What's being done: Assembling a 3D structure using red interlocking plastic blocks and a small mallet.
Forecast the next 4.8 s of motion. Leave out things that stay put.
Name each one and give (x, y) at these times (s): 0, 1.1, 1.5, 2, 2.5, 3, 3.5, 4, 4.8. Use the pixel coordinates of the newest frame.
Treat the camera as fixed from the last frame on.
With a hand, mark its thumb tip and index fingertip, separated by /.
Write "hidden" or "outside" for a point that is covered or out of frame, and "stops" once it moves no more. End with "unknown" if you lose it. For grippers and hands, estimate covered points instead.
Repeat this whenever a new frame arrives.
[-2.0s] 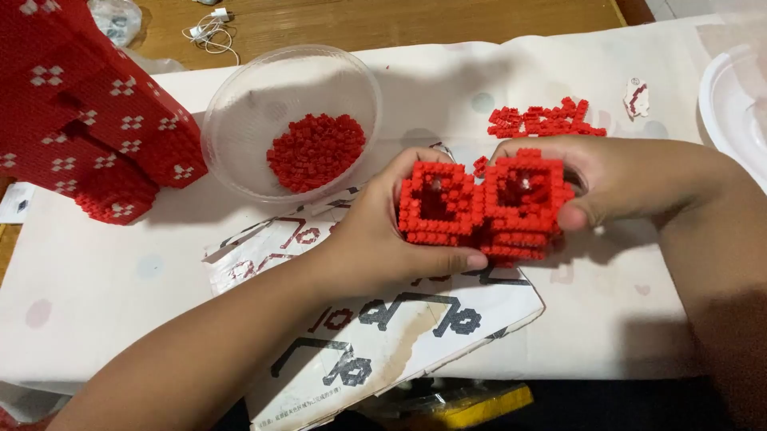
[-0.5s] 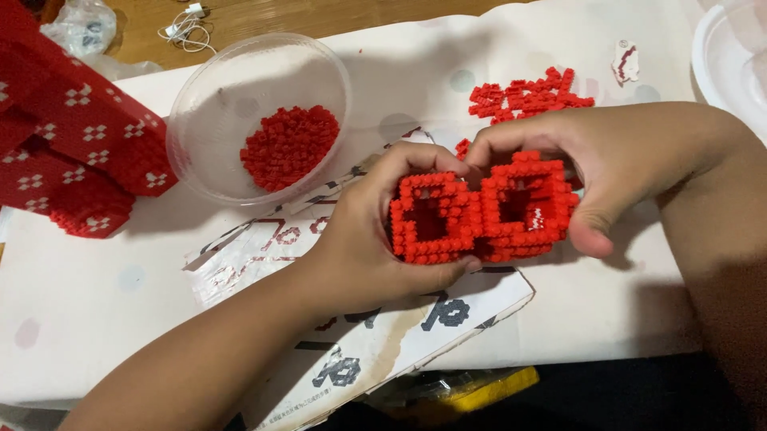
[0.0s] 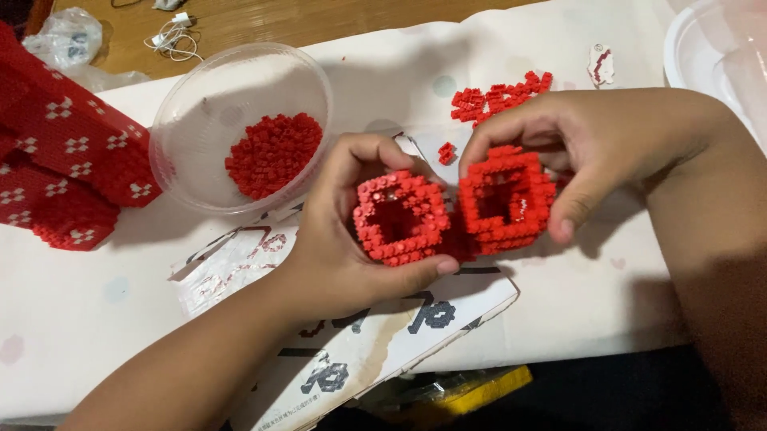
hollow red block structure: (401, 218) (391, 253) (393, 258) (394, 259) (397, 267) (399, 267) (405, 264) (402, 262) (413, 262)
hollow red block structure: (505, 201) (480, 212) (482, 214) (486, 214) (492, 216) (493, 215) (495, 210) (494, 208) (498, 215)
small red brick: hidden hidden hidden hidden hidden hidden hidden (501, 145) (513, 109)
left hand: (444, 265)/(403, 164) (427, 295)/(438, 223) (428, 296)/(437, 231) (433, 302)/(440, 232) (436, 308)/(447, 239) (439, 309)/(447, 238) (444, 302)/(456, 231) (443, 302)/(452, 227) (448, 303)/(463, 231)
right hand: (569, 248)/(481, 187) (528, 198)/(488, 188) (516, 162)/(474, 158) (547, 132)/(537, 134) (542, 154)/(529, 157) (511, 163)/(503, 151) (512, 160)/(498, 150) (526, 152)/(518, 147) (522, 129)/(518, 98)

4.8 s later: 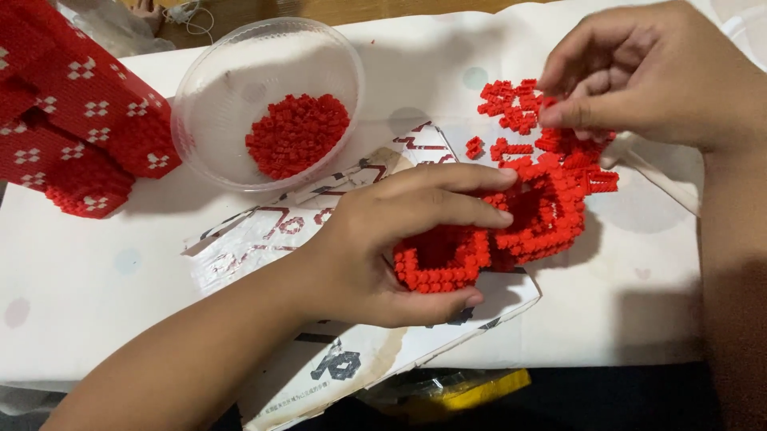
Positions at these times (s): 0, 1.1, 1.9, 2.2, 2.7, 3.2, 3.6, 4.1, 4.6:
hollow red block structure: (441, 257) (447, 248) (455, 245) (456, 248) (462, 254) (458, 255) (460, 248) stops
hollow red block structure: (539, 214) (541, 215) (541, 212) (546, 213) (552, 216) (547, 219) (543, 202) (541, 196) (547, 201)
small red brick: (549, 104) (533, 106) (534, 92) (629, 209) (605, 250) (680, 243) (474, 276) hidden hidden
left hand: (475, 303)/(501, 228) (479, 305)/(502, 154) (486, 289)/(499, 162) (489, 297)/(500, 167) (497, 302)/(512, 171) (493, 303)/(503, 173) (492, 302)/(505, 166) (490, 305)/(504, 165) (491, 305)/(507, 172)
right hand: (556, 126)/(555, 93) (552, 118)/(564, 94) (557, 104)/(563, 70) (630, 233)/(677, 210) (610, 284)/(640, 260) (685, 263)/(719, 253) (483, 303)/(477, 291) stops

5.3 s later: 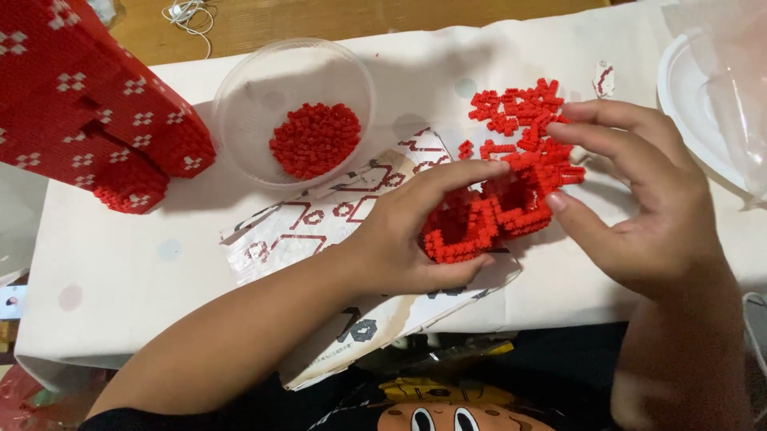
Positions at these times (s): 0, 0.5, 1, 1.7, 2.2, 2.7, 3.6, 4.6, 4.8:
hollow red block structure: (520, 201) (520, 205) (510, 209) (507, 213) (506, 213) (506, 217) (511, 212) (531, 180) (531, 184)
left hand: (481, 264)/(497, 169) (480, 271)/(489, 219) (474, 270)/(482, 212) (472, 269)/(481, 214) (473, 267)/(482, 214) (471, 266)/(480, 213) (474, 270)/(484, 214) (487, 272)/(504, 196) (487, 273)/(504, 197)
right hand: (557, 201)/(558, 133) (370, 110)/(360, 110) (339, 144)/(347, 129) (345, 139)/(341, 148) (329, 154)/(323, 163) (333, 168)/(338, 164) (312, 138)/(313, 141) (506, 263)/(491, 244) (488, 273)/(488, 240)

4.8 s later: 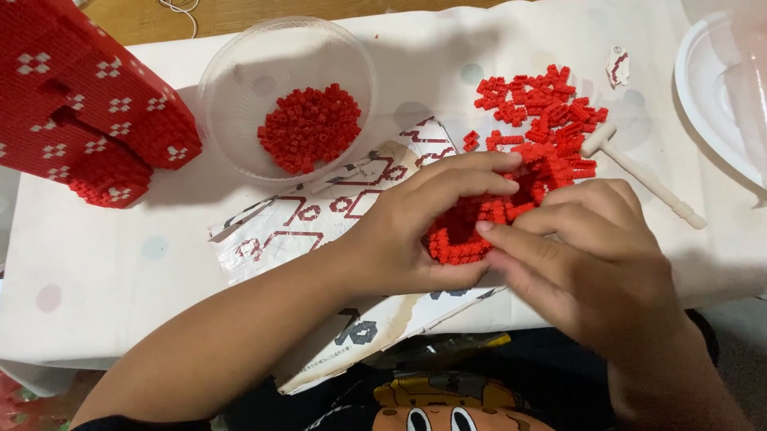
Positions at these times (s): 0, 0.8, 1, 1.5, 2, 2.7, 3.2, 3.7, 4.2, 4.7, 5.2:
hollow red block structure: (463, 231) (464, 233) (465, 234) (463, 231) (466, 233) (467, 234) (465, 232) (451, 196) (431, 194) (447, 181) (456, 201)
hollow red block structure: (537, 178) (538, 181) (540, 182) (538, 180) (537, 179) (539, 181) (535, 189) (576, 194) (550, 199) stops
small white mallet: (640, 174) (640, 174) (640, 174) (640, 174) (640, 174) (640, 174) (640, 174) (640, 174) (640, 174) (674, 167) (649, 240)
left hand: (488, 272)/(508, 192) (495, 274)/(511, 196) (496, 273)/(511, 198) (493, 270)/(511, 195) (488, 274)/(510, 197) (487, 275)/(511, 200) (487, 271)/(504, 191) (472, 224)/(458, 150) (432, 184)/(436, 129) (461, 224)/(453, 119) (474, 252)/(476, 168)
right hand: (489, 271)/(489, 238) (496, 272)/(494, 249) (497, 269)/(501, 251) (499, 264)/(498, 242) (502, 262)/(508, 252) (505, 255)/(506, 248) (524, 248)/(529, 135) (550, 218)/(578, 123) (599, 190)/(619, 123) (695, 178)/(710, 165) (701, 283)/(713, 241)

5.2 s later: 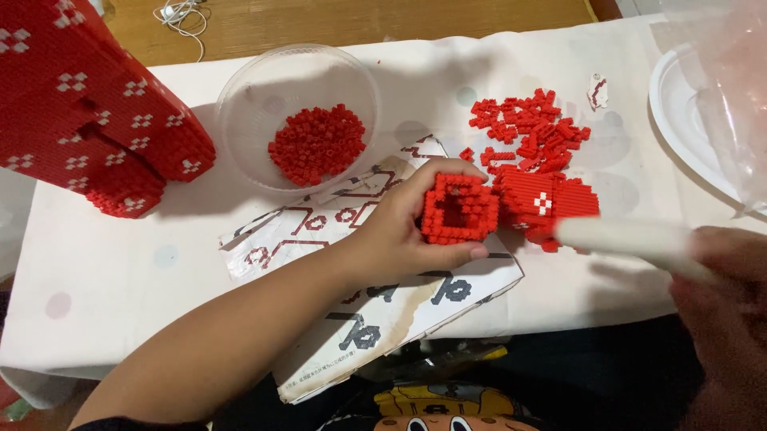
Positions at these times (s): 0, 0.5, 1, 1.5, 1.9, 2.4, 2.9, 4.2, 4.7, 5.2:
hollow red block structure: (460, 211) (455, 200) (458, 199) (456, 200) (458, 200) (457, 200) (463, 210) (455, 208) (452, 203) (451, 194)
small white mallet: (635, 242) (547, 241) (565, 211) (615, 187) (635, 149) (616, 147) (620, 173) stops
right hand: (684, 288)/(693, 249) (582, 268)/(569, 243) (595, 248)/(594, 227) (649, 225)/(646, 202) (679, 184)/(661, 194) (610, 161)/(615, 140) (538, 156)/(531, 151) (474, 264)/(474, 236) (475, 249)/(467, 244) (474, 144)/(447, 103)

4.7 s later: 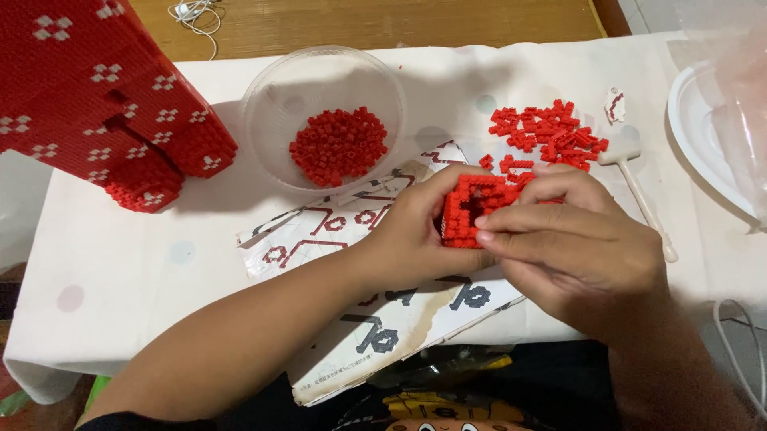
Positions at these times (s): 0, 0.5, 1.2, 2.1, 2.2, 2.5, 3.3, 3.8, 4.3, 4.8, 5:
hollow red block structure: (472, 210) (472, 201) (474, 224) (488, 216) (490, 219) (496, 231) (494, 224) (491, 223) (489, 221) (482, 228) (479, 218)
left hand: (490, 262)/(494, 190) (484, 257)/(488, 192) (481, 292)/(500, 216) (484, 261)/(497, 191) (487, 265)/(502, 196) (492, 279)/(509, 206) (490, 261)/(505, 197) (488, 262)/(502, 194) (490, 262)/(497, 192) (475, 201)/(496, 206) (474, 199)/(491, 192)
right hand: (495, 256)/(489, 251) (504, 153)/(478, 112) (355, 148)/(354, 143) (524, 259)/(533, 240) (524, 267)/(534, 247) (521, 270)/(528, 248) (520, 266)/(530, 244) (516, 265)/(526, 242) (526, 273)/(520, 251) (538, 242)/(554, 177) (644, 192)/(672, 165)

